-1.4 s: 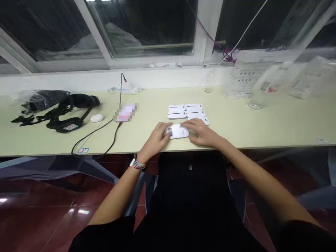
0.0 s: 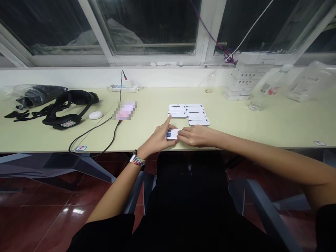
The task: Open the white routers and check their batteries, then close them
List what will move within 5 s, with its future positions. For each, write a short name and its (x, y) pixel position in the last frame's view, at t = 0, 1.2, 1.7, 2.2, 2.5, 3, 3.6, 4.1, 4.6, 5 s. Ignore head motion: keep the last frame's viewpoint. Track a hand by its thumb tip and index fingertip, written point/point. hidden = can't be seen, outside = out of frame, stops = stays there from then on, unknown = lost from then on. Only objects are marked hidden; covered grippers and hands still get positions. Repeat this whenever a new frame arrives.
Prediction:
white router back cover: (174, 134) (177, 134) (176, 133) (187, 116) (198, 112) stops
left hand: (177, 140)/(174, 113) (177, 141)/(175, 113) (178, 142)/(175, 116) (177, 140)/(173, 114) (175, 138)/(170, 114) (166, 138)/(164, 117) (167, 139)/(163, 116) (164, 141)/(163, 117) stops
right hand: (186, 134)/(184, 138) (183, 141)/(179, 131) (182, 141)/(176, 130) (192, 118)/(193, 121) (206, 115)/(203, 105) (188, 120)/(184, 120) (170, 134)/(170, 134) (165, 139)/(170, 135) stops

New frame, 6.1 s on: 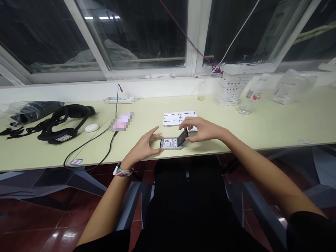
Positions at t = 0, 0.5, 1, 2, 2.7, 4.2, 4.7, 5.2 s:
black router battery: (183, 137) (189, 141) (189, 141) (189, 141) (189, 141) (174, 136) (169, 140) (171, 142)
right hand: (187, 140)/(181, 133) (198, 144)/(192, 135) (197, 145)/(192, 135) (197, 144)/(192, 134) (197, 144)/(193, 133) (173, 140)/(165, 128) (169, 144)/(164, 141) (174, 146)/(173, 146)

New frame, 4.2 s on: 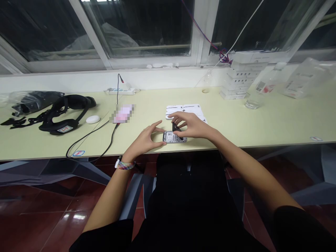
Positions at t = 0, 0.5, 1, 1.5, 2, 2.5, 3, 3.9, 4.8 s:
white router back cover: (196, 112) (196, 112) (196, 112) (196, 112) (196, 112) (196, 114) (197, 113) (174, 135) (175, 135)
black router battery: (177, 130) (172, 133) (173, 135) (174, 136) (175, 135) (175, 135) (175, 135) hidden hidden
left hand: (166, 142)/(163, 120) (166, 142)/(163, 121) (166, 142)/(163, 121) (167, 142)/(167, 127) (167, 142)/(167, 136) (167, 142)/(167, 136) (168, 143)/(172, 135) (168, 143)/(169, 123) (168, 143)/(170, 133)
right hand: (176, 134)/(167, 120) (171, 138)/(166, 134) (176, 140)/(175, 140) (186, 132)/(180, 137) (195, 125)/(190, 126) (198, 120)/(197, 117) (199, 115)/(205, 109) (182, 139)/(174, 136) (181, 143)/(173, 135)

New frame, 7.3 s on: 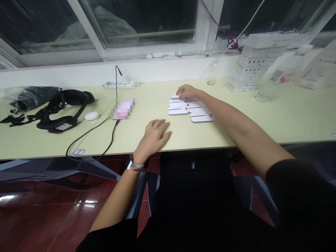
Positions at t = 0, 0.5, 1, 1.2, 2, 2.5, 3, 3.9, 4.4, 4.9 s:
white pocket router: (178, 110) (179, 115) (180, 118) (180, 119) (179, 124) (178, 131) (177, 135) (177, 137) stops
white pocket router: (178, 103) (178, 107) (178, 110) stops
left hand: (170, 133)/(171, 125) (171, 133)/(172, 125) (171, 133)/(174, 126) (171, 133)/(174, 127) (172, 134)/(174, 128) (171, 133)/(172, 121) (176, 137)/(177, 125) (177, 140)/(176, 128) stops
right hand: (179, 100)/(177, 96) (179, 103)/(175, 100) (181, 106)/(176, 103) (181, 106)/(176, 104) (185, 127)/(180, 126) (188, 127)/(180, 123) (190, 135)/(185, 135) (189, 135)/(188, 138) (189, 138)/(185, 137) (184, 139)/(179, 128)

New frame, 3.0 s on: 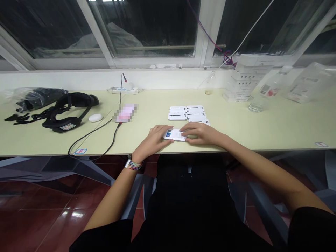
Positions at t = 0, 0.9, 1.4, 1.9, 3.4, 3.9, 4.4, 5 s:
white router back cover: (175, 134) (174, 137) (174, 137) (175, 136) (198, 115) stops
black router battery: hidden hidden hidden hidden (168, 138) (175, 139) (173, 133) (188, 131)
left hand: (174, 140)/(175, 129) (175, 143)/(175, 131) (175, 143)/(173, 132) (174, 144)/(173, 129) (170, 143)/(166, 116) (170, 143)/(166, 116) (171, 144)/(165, 116) (172, 143)/(170, 121)
right hand: (187, 139)/(182, 138) (186, 138)/(185, 141) (186, 142)/(183, 140) (181, 142)/(177, 132) (172, 136)/(171, 138) (171, 138)/(171, 138) (171, 138)/(171, 135) (189, 135)/(186, 126)

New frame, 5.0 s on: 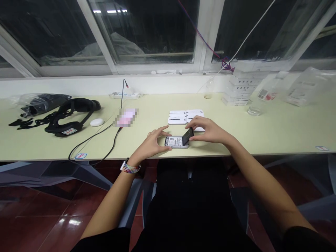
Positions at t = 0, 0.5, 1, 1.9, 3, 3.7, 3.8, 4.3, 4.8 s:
black router battery: (187, 136) (194, 139) (195, 140) (195, 140) (195, 139) (187, 135) (185, 134) (178, 138) (176, 140)
right hand: (189, 140)/(185, 131) (200, 145)/(199, 132) (199, 146)/(199, 133) (200, 145)/(199, 132) (200, 145)/(199, 131) (189, 138)/(189, 115) (185, 137)/(186, 113) (174, 145)/(170, 141) (196, 125)/(197, 126)

